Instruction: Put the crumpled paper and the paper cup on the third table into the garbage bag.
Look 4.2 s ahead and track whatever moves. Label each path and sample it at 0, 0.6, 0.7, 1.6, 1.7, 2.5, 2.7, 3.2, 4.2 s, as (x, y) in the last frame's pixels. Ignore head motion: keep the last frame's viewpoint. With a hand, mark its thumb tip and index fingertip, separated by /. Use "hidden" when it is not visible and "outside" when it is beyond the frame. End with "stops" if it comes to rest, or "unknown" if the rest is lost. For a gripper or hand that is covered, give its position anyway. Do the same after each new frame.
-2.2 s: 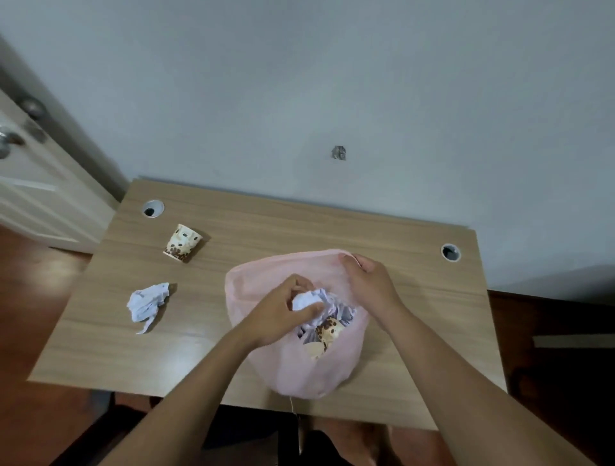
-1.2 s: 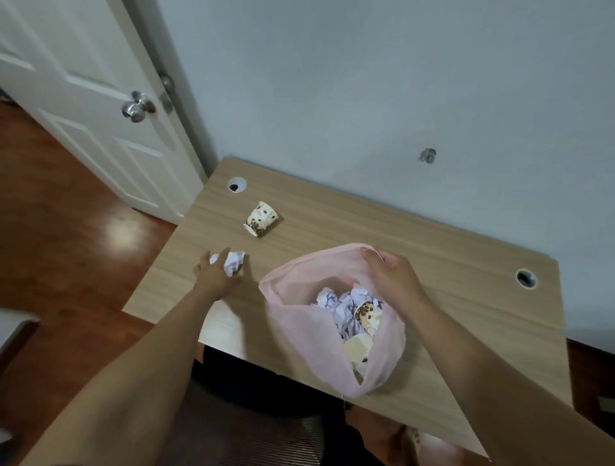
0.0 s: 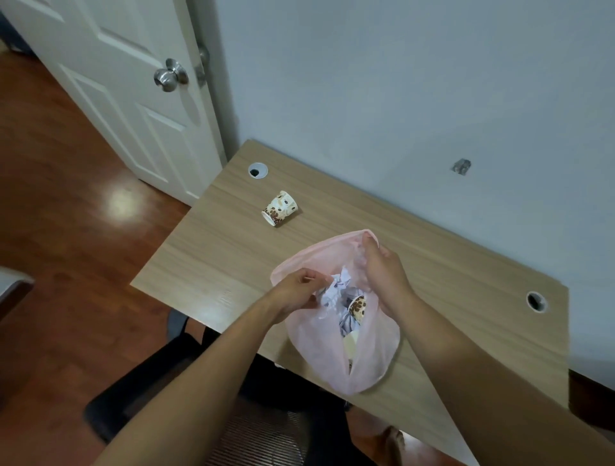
pink plastic garbage bag: (338, 315) (339, 301) (341, 302) (357, 316) (362, 315) (342, 279) (351, 292) (353, 303) (353, 303)
patterned paper cup: (280, 208) (283, 205) (282, 206) (361, 306) (359, 305) (302, 287) stops
black mesh office chair: (235, 404) (235, 404) (235, 404) (235, 404) (235, 404) (235, 404) (235, 404) (235, 404) (240, 456)
left hand: (330, 281)/(325, 282) (284, 207)/(284, 210) (282, 204)/(275, 200) (359, 322)/(360, 298) (348, 320)/(356, 295) (294, 314)/(287, 268) (287, 318)/(285, 270) (248, 371)/(252, 339) outside
right hand: (365, 237)/(350, 251) (377, 216)/(359, 227) (382, 221)/(365, 231) (406, 241)/(390, 256) (412, 241)/(396, 256) (475, 251)/(463, 267) (462, 272)/(453, 281) (439, 344)/(447, 329) outside

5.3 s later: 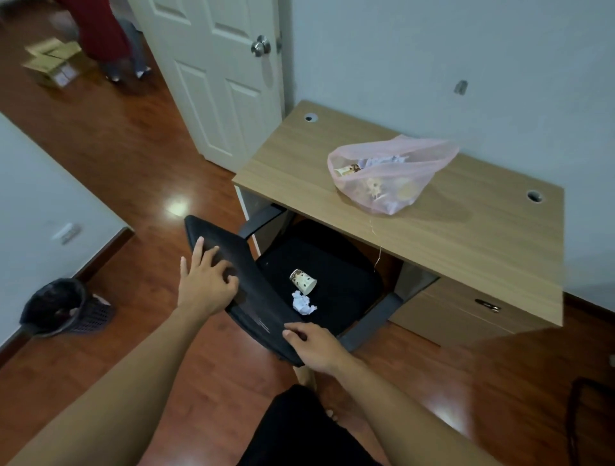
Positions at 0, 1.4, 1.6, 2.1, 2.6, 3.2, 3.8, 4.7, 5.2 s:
pink plastic garbage bag: (387, 174) (387, 174) (383, 171) (364, 182) (359, 244) (352, 260) (345, 262) (344, 257) (347, 254)
black mesh office chair: (288, 288) (270, 293) stops
crumpled white paper: (303, 304) (303, 304) (303, 304) (303, 304) (303, 304) (303, 304) (302, 285) (313, 232) (346, 235)
left hand: (232, 273)/(234, 269) (359, 160)/(361, 178) (365, 176)/(360, 185) (325, 196)/(333, 193) (323, 233)/(331, 243) (315, 275)/(328, 284) (302, 290)/(292, 292) (318, 247)/(307, 240) (345, 256)/(334, 243)
right hand: (285, 330)/(285, 325) (403, 147)/(401, 132) (402, 157)/(400, 146) (383, 156)/(402, 167) (369, 205)/(386, 220) (355, 212)/(355, 208) (349, 211)/(351, 193) stops

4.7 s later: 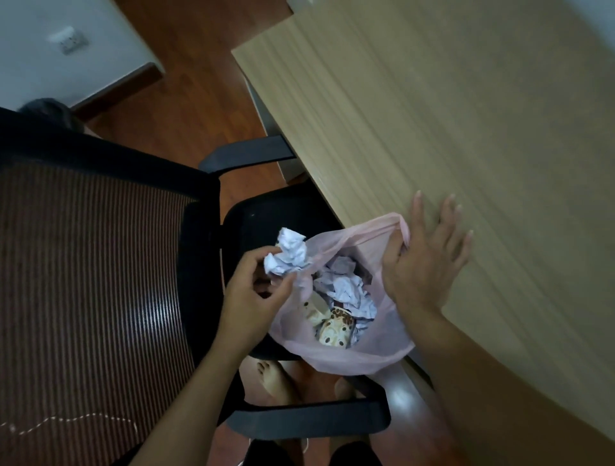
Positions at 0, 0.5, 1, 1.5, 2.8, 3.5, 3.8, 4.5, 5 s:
pink plastic garbage bag: (341, 302) (347, 301) (343, 301) (347, 301) (338, 299) (331, 299) (387, 260) (566, 182) (593, 188)
crumpled white paper: (286, 254) (340, 309) (340, 309) (340, 309) (340, 309) hidden hidden hidden hidden
patterned paper cup: (281, 267) (281, 267) (273, 250) (299, 241) outside stops
left hand: (292, 275)/(280, 250) (338, 310)/(336, 271) (285, 258)/(257, 248) (304, 255)/(286, 234) (263, 304)/(262, 305) (135, 281)/(130, 255) unknown
right hand: (402, 228)/(432, 192) (400, 227)/(431, 192) (400, 226)/(430, 192) (400, 227)/(430, 192) (404, 229)/(426, 196) (486, 263)/(470, 292) outside outside outside

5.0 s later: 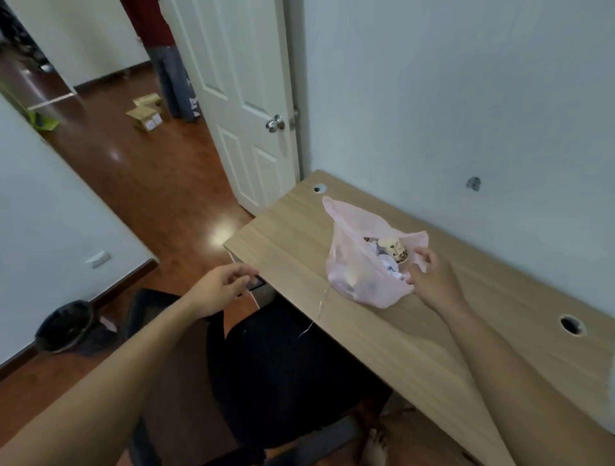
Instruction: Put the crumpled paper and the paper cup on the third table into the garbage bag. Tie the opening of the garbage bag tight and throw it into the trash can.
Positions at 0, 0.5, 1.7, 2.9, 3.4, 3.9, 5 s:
pink plastic garbage bag: (370, 258) (371, 257) (371, 257) (371, 257) (371, 257) (371, 257) (391, 234)
black mesh office chair: (245, 384) (227, 386) (249, 365) (292, 343) (301, 348) (298, 328) (298, 328)
left hand: (248, 276)/(258, 274) (131, 344)/(157, 337) (178, 379)/(195, 351) (255, 332)/(264, 310) (253, 342)/(267, 309) (355, 217)/(342, 231) (328, 185)/(323, 175)
right hand: (414, 266)/(413, 251) (243, 357)/(252, 348) (198, 416)/(232, 397) (321, 385)/(341, 370) (355, 364)/(360, 386) (426, 276)/(429, 268) (475, 223)/(487, 203)

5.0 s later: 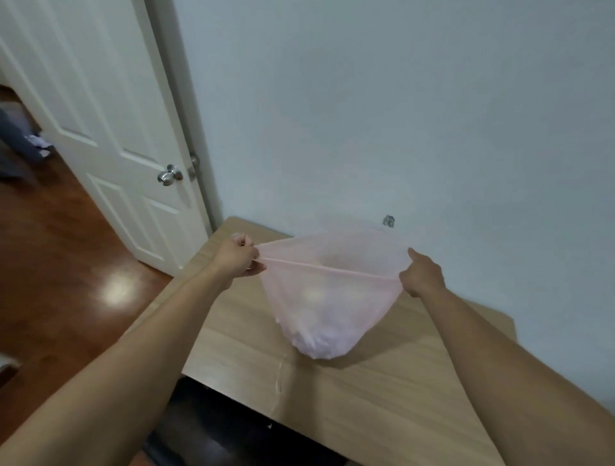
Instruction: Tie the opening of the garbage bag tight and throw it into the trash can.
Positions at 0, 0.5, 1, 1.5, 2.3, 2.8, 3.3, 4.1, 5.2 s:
pink plastic garbage bag: (330, 293) (340, 290) (334, 302) (338, 308) (350, 307) (337, 325) (339, 330) (354, 321) (347, 323)
left hand: (253, 257)/(246, 250) (251, 239)/(256, 247) (252, 263)/(267, 259) (266, 264)/(272, 269) (262, 245)/(285, 252) (344, 251)/(346, 252) (359, 296)/(338, 309) (299, 241)/(322, 244) (328, 245)/(339, 268)
right hand: (409, 273)/(412, 249) (440, 284)/(447, 287) (422, 275)/(409, 272) (416, 283)/(408, 283) (422, 242)/(432, 255) (378, 255)/(367, 269) (366, 258)/(367, 258) (387, 254)/(376, 274) (387, 255)/(363, 265)

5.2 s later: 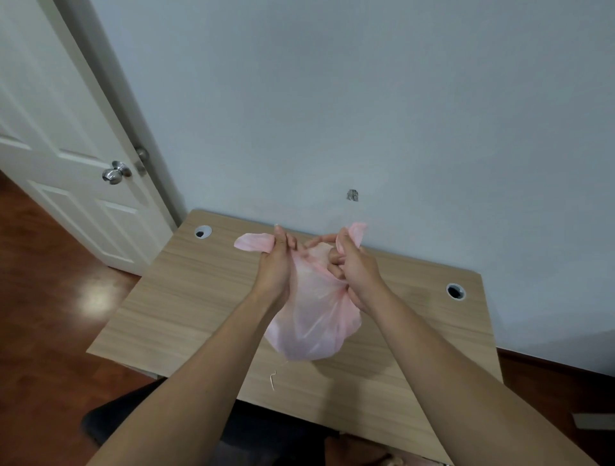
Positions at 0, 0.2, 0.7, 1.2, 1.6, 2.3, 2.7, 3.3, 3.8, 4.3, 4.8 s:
pink plastic garbage bag: (313, 303) (314, 310) (312, 329) (309, 340) (300, 335) (306, 328) (309, 331) (304, 348) (306, 343) (301, 323) (303, 321)
left hand: (281, 227)/(294, 249) (293, 225)/(295, 250) (299, 263)/(311, 247) (308, 275)/(311, 282) (302, 260)/(306, 281) (309, 265)/(311, 275) (302, 259)/(300, 274) (299, 271)/(302, 286) (295, 274)/(302, 299) (283, 276)/(287, 288) (263, 292)/(266, 293)
right hand: (342, 230)/(319, 243) (340, 238)/(328, 247) (331, 261)/(338, 270) (303, 280)/(308, 256) (296, 274)/(302, 276) (318, 268)/(327, 269) (315, 282)/(307, 286) (298, 313)/(291, 306) (302, 287)/(304, 305) (318, 275)/(328, 303) (338, 282)/(339, 304)

